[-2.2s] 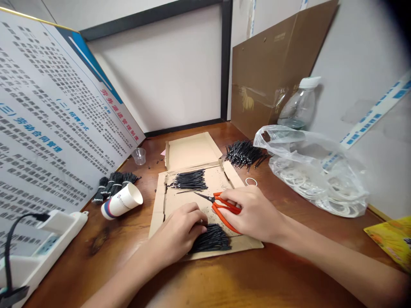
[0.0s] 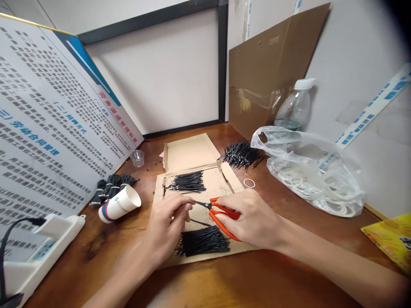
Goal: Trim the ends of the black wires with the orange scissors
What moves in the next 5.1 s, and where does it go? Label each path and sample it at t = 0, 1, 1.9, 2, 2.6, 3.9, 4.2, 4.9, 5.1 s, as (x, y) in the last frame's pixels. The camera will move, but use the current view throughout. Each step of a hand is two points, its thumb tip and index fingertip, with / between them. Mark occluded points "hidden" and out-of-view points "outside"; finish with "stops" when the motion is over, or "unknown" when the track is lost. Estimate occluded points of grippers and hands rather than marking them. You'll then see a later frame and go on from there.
short black wire: (194, 220) (193, 221) (192, 220) (192, 221) (196, 220) (196, 211) (193, 203) (192, 201) (189, 202)
left hand: (190, 203)/(194, 210) (191, 204)/(193, 209) (187, 203)/(188, 205) (186, 204)/(187, 207) (186, 208)/(190, 212) (189, 210)/(193, 213) (186, 206)/(195, 207) (187, 203)/(196, 200) (188, 203)/(195, 205)
right hand: (219, 211)/(224, 219) (219, 212)/(223, 217) (220, 208)/(222, 212) (220, 207)/(222, 211) (221, 208)/(218, 207) (217, 215)/(218, 218) (214, 213)/(221, 220) (213, 214)/(217, 219) (213, 216)/(217, 220)

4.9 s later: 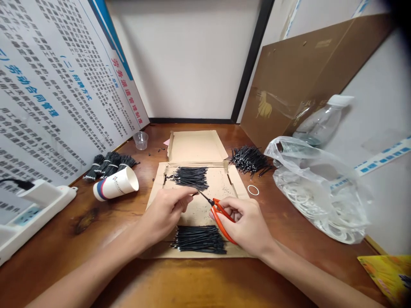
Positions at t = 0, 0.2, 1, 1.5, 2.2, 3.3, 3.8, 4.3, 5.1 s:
left hand: (189, 196)/(198, 195) (190, 196)/(197, 199) (192, 197)/(194, 203) (194, 199)/(193, 204) (193, 198)/(194, 204) (193, 199)/(195, 204) (193, 197)/(195, 204) (197, 200)/(198, 206) (191, 201)/(194, 205)
right hand: (214, 212)/(216, 218) (214, 214)/(217, 219) (216, 217)/(216, 220) (216, 216)/(215, 219) (218, 214)/(216, 213) (219, 215)/(217, 215) (218, 213)/(215, 212) (219, 213)/(216, 214) (219, 208)/(216, 207)

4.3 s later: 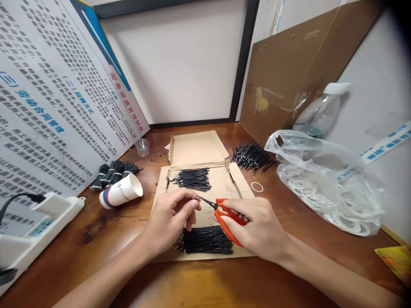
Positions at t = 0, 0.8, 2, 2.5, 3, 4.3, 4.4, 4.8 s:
short black wire: hidden hidden hidden hidden (207, 229) (195, 198) stops
left hand: (199, 201)/(200, 207) (194, 203)/(197, 207) (191, 204)/(199, 202) (207, 238)/(209, 237) (207, 228)/(207, 234) (197, 200)/(201, 204) stops

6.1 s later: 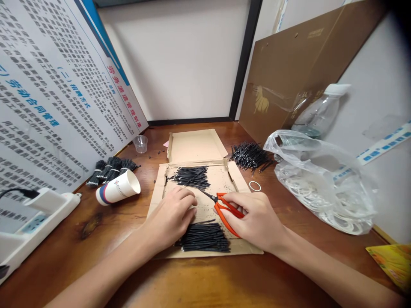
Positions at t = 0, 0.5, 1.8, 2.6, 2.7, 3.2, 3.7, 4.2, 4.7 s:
short black wire: hidden hidden hidden (203, 216) (201, 207) (193, 192) (195, 195) (195, 204) (196, 192)
left hand: (193, 208)/(198, 210) (189, 203)/(191, 195) (188, 197)/(186, 185) (195, 214)/(195, 221) (193, 207)/(194, 213) (190, 195)/(195, 197) (191, 198)/(196, 204) (190, 203)/(191, 209) (193, 206)/(198, 208)

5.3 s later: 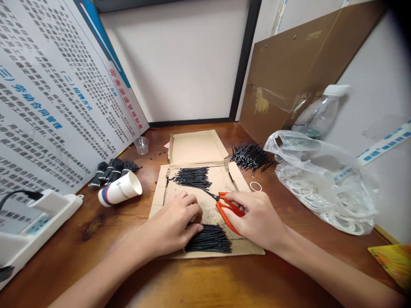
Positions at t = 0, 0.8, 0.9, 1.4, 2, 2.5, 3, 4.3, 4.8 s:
left hand: (201, 224)/(200, 225) (187, 200)/(198, 193) (188, 199)/(198, 195) (191, 197)/(198, 201) (193, 198)/(199, 205) (194, 199)/(199, 208) (194, 197)/(199, 201) (195, 197)/(200, 207) (195, 196)/(199, 208)
right hand: (224, 204)/(220, 204) (224, 205)/(224, 208) (223, 205)/(225, 209) (223, 208)/(226, 213) (223, 211)/(224, 214) (223, 211)/(224, 216) (224, 210)/(223, 213) (225, 208)/(224, 213) (225, 209)/(228, 217)

